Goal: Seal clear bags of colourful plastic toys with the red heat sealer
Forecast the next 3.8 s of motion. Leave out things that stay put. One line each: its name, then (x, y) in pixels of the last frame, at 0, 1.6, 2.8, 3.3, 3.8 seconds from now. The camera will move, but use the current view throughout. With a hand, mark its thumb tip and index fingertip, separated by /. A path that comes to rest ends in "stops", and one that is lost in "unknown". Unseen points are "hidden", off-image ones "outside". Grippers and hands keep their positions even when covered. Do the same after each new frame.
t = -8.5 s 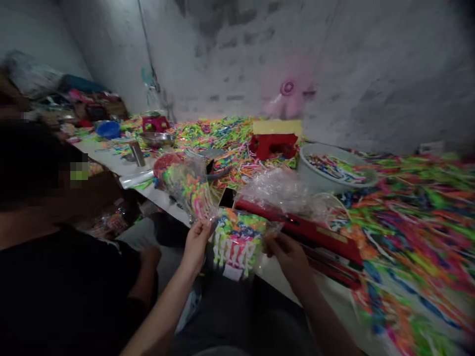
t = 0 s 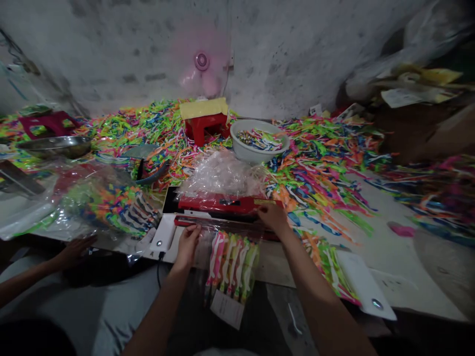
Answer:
clear bag of pink and lime toys: (232, 267) (233, 263) (227, 268) (225, 296) (177, 323)
red heat sealer: (229, 213) (231, 217) (231, 216) (237, 221) (237, 221)
right hand: (257, 209)/(258, 214) (255, 237)/(243, 227) (255, 221)/(244, 212) unknown

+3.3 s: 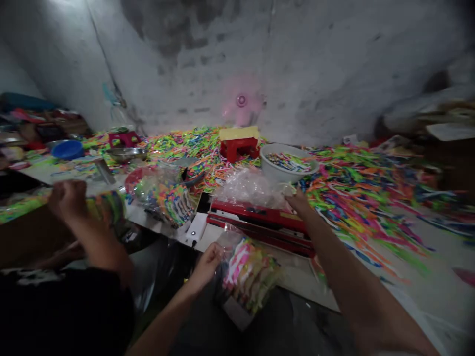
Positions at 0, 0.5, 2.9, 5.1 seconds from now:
clear bag of pink and lime toys: (247, 275) (207, 288) (123, 197) (123, 197)
clear bag of blue, green and orange toys: (171, 201) (171, 201) (159, 211) (251, 274)
left hand: (223, 247)/(218, 255) (163, 278)/(163, 279) (147, 172)/(152, 174) (231, 223)/(234, 228)

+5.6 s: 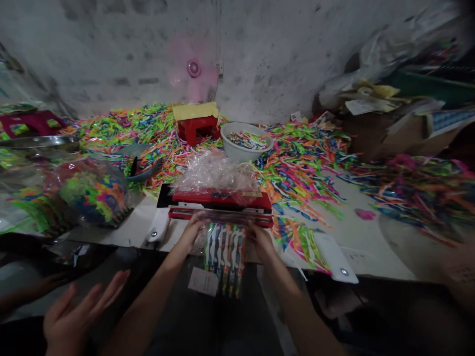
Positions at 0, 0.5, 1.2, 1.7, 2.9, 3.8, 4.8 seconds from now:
left hand: (147, 243)/(161, 240) (68, 247)/(99, 240) (186, 202)/(188, 203) (203, 200)/(194, 199) (193, 194)/(198, 194) (200, 222)/(211, 214) (122, 239)/(105, 229)
right hand: (248, 222)/(249, 225) (253, 223)/(257, 226) (262, 209)/(264, 210) (245, 198)/(249, 199) (247, 199)/(243, 201) (246, 223)/(238, 215) (246, 222)/(237, 218)

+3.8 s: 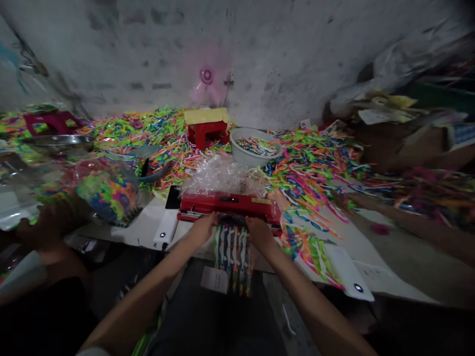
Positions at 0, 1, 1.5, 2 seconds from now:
left hand: (209, 225)/(220, 218) (133, 237)/(118, 226) (173, 271)/(180, 251) (204, 206)/(209, 205)

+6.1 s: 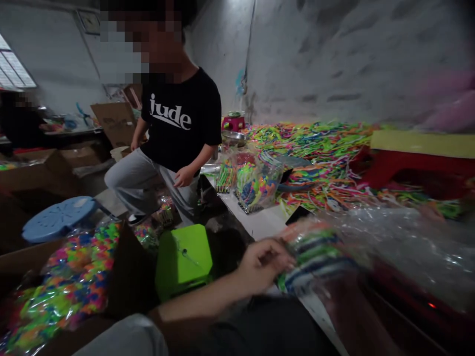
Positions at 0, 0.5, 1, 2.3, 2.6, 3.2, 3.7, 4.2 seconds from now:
clear bag of blue, green and orange toys: (315, 259) (282, 205) (270, 198) (280, 202) stops
clear bag of multicoloured toys: (256, 184) (256, 184) (256, 184) (218, 270) hidden hidden hidden outside
left hand: (291, 260)/(289, 267) (269, 227)/(274, 228) (268, 219)/(269, 221) (234, 171)/(241, 184) unknown

